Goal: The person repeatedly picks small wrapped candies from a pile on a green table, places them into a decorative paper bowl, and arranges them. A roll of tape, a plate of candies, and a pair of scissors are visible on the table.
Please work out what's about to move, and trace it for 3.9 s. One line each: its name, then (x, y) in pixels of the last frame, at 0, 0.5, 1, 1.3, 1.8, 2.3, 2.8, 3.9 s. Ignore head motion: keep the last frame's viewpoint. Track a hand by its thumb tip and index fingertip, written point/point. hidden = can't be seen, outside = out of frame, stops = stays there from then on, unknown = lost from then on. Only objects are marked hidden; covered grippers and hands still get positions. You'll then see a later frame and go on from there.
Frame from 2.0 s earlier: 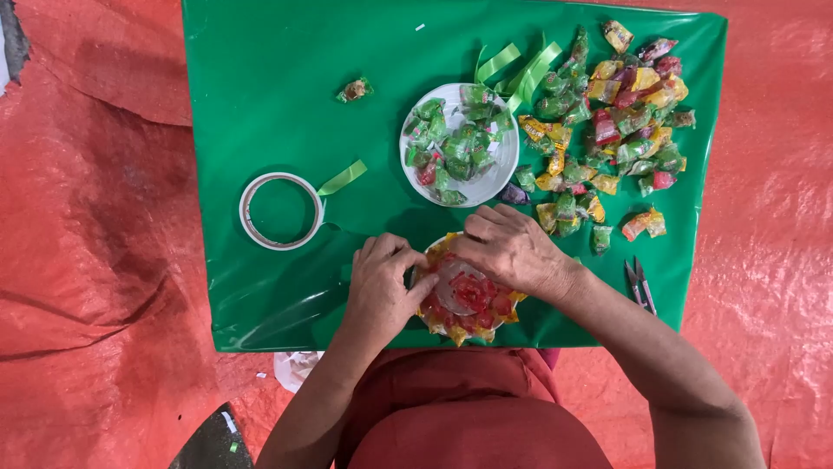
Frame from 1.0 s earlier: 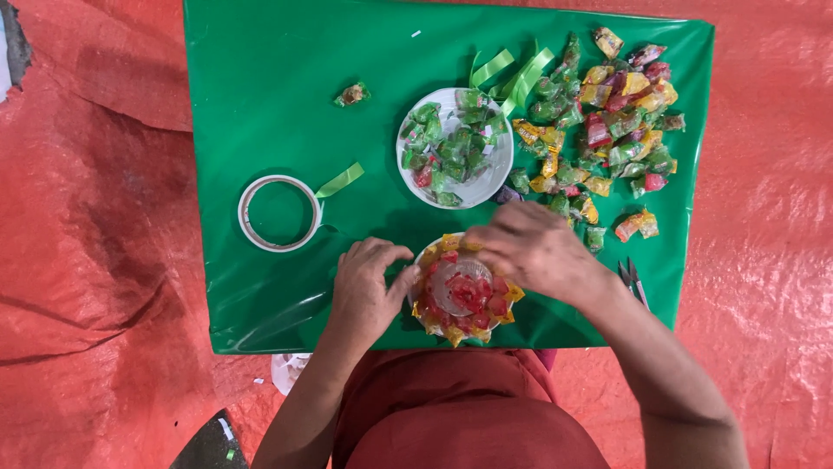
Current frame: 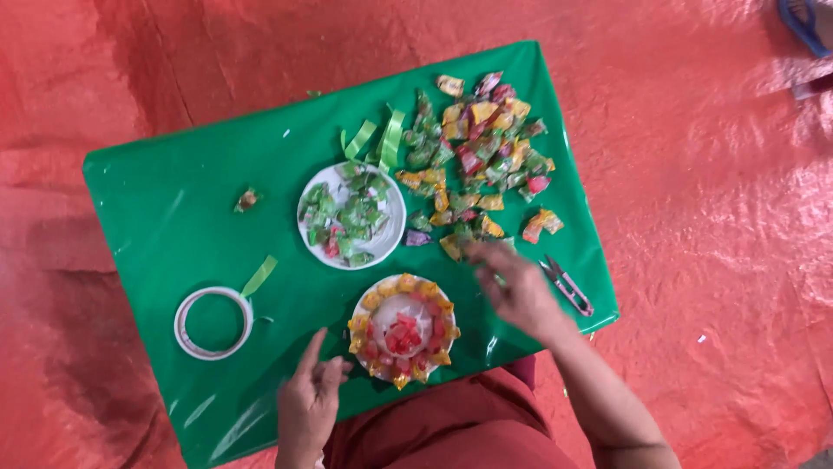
red wrapped candy: (467, 159) (446, 217) (414, 303) (405, 318) (395, 311) hidden hidden hidden
left hand: (338, 359)/(322, 327) (324, 348)/(315, 330) (394, 341)/(409, 320) (405, 333)/(412, 307) (343, 326)/(337, 291) (362, 331)/(360, 322) (372, 342)/(361, 337) (373, 334)/(364, 333)
right hand: (479, 272)/(463, 248) (461, 167)/(453, 149) (438, 319)/(429, 305) (426, 329)/(414, 300) (395, 305)/(399, 302) (363, 311)/(379, 308) (361, 311)/(376, 315) (365, 308)/(372, 310)

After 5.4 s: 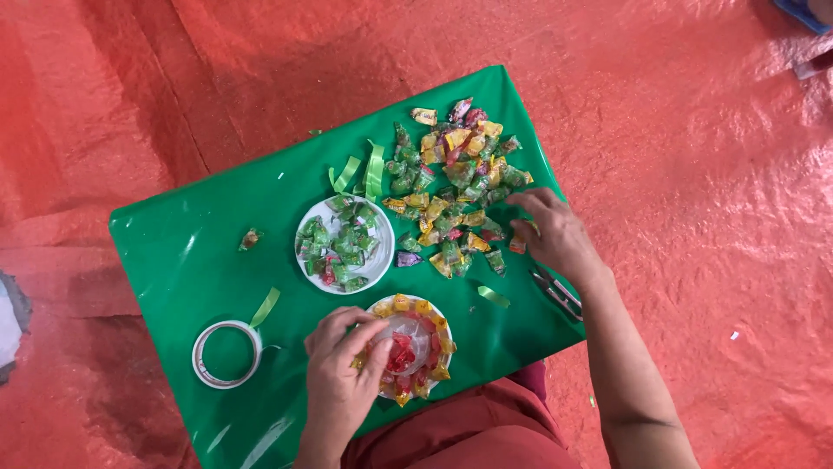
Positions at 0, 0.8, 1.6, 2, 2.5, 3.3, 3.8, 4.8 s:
red wrapped candy: hidden (466, 272) (432, 304) (387, 317) hidden hidden hidden hidden
left hand: (391, 343)/(384, 325) (460, 290)/(456, 261) (379, 309)/(377, 283) (371, 336)/(367, 323) (374, 339)/(370, 332) (353, 328)/(355, 313) (348, 360)/(339, 339) (335, 375)/(330, 364)
right hand: (513, 223)/(508, 199) (481, 275)/(462, 266) (435, 303)/(436, 296) (373, 316)/(385, 316) (373, 320)/(387, 318) (455, 299)/(444, 278) (449, 332)/(441, 297) (472, 157)/(442, 160)

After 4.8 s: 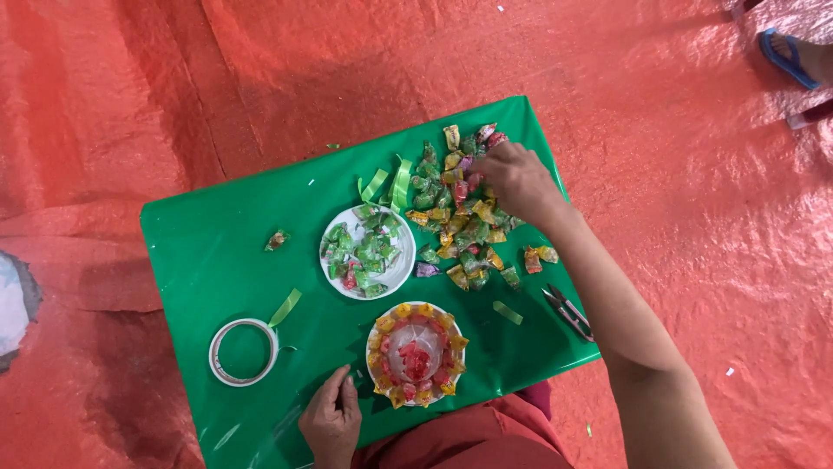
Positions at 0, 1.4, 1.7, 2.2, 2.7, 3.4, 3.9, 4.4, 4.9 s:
red wrapped candy: hidden (429, 338) (436, 317) (395, 339) hidden hidden hidden hidden hidden
left hand: (351, 380)/(345, 369) (410, 346)/(410, 326) (372, 330)/(377, 323) (387, 349)/(382, 345) (387, 355)/(382, 344) (388, 356)/(377, 345) (389, 347)/(380, 339) (389, 339)/(383, 335) (389, 347)/(377, 345)
right hand: (498, 176)/(470, 177) (438, 331)/(434, 329) (447, 314)/(449, 313) (393, 334)/(411, 335) (377, 328)/(397, 333) (375, 331)/(391, 332) (429, 313)/(417, 302) (478, 336)/(467, 328) (475, 337)/(464, 329)

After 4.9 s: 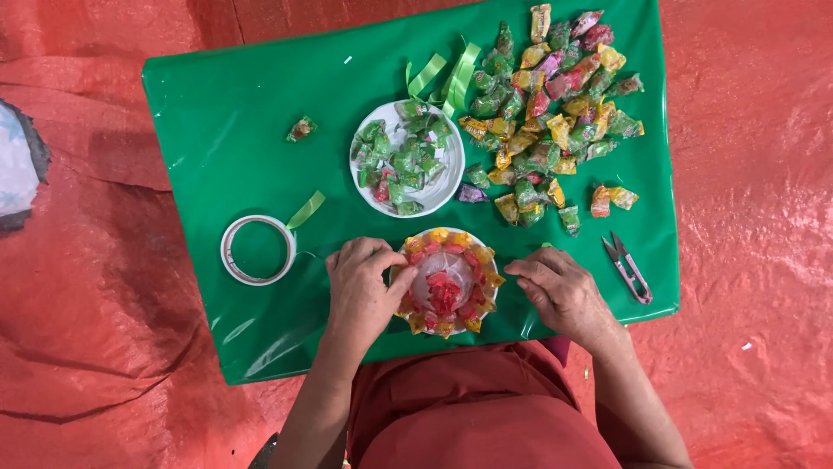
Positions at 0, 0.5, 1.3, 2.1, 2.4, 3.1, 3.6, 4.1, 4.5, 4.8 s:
left hand: (416, 271)/(403, 266) (385, 280)/(374, 252) (407, 281)/(404, 274) (403, 280)/(400, 275) (402, 278)/(397, 276) (413, 285)/(403, 279) (386, 290)/(379, 258) (370, 304)/(363, 287) (357, 300)/(353, 286) (362, 301)/(359, 289)
right hand: (517, 277)/(505, 266) (518, 318)/(517, 271) (405, 239)/(413, 250) (413, 249)/(418, 253) (415, 247)/(414, 258) (428, 246)/(422, 249) (529, 331)/(530, 292) (544, 307)/(530, 287) (605, 255)/(595, 237) (568, 232)/(586, 211)

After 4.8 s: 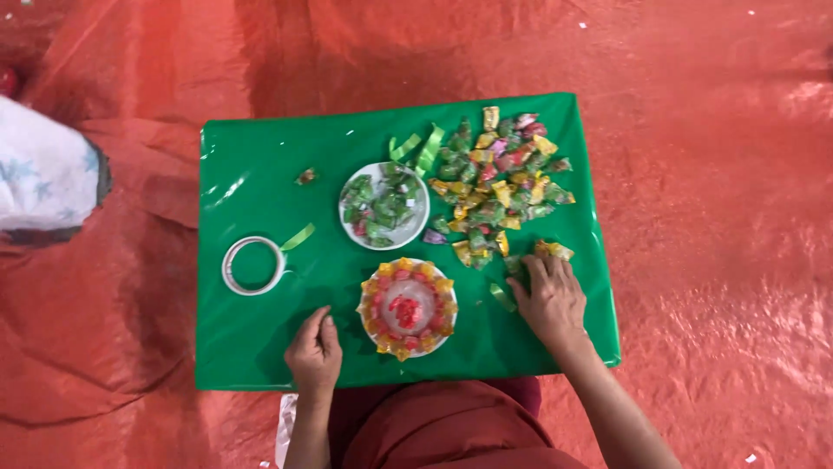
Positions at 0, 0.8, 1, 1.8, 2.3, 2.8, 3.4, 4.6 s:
green wrapped candy: (514, 264) (479, 323) (410, 331) (390, 296) (386, 271) hidden hidden (391, 277)
right hand: (513, 279)/(526, 260) (487, 336)/(489, 334) (427, 343)/(424, 341) (397, 294)/(396, 284) (389, 259)/(397, 267) (385, 266)/(397, 277) (380, 276)/(394, 279) (448, 261)/(439, 253)

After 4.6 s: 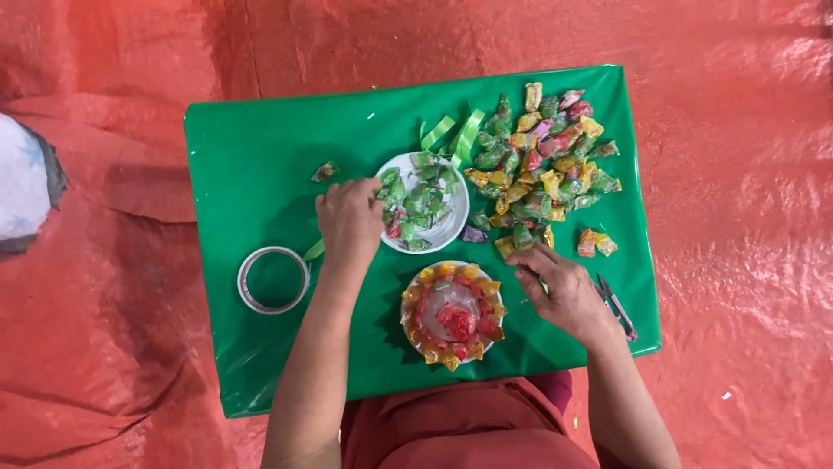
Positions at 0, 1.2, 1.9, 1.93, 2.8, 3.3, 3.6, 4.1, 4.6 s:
green wrapped candy: hidden hidden (585, 224) (581, 230) (451, 285) (450, 284) (451, 284) (467, 287) hidden
green wrapped candy: (387, 193) (358, 216) (354, 222) stops
left hand: (378, 205)/(378, 187) (351, 218)/(358, 199) (427, 241)/(437, 226) (445, 247)/(455, 231) (440, 290)/(439, 279) (439, 292)/(439, 281) (440, 291)/(440, 278) (436, 294)/(436, 281) (474, 272)/(477, 263)
right hand: (514, 271)/(504, 262) (504, 211)/(496, 203) (604, 220)/(600, 219) (600, 225)/(596, 225) (463, 283)/(476, 290) (462, 283)/(475, 288) (464, 284)/(473, 283) (562, 226)/(561, 216) (562, 212)/(553, 205)

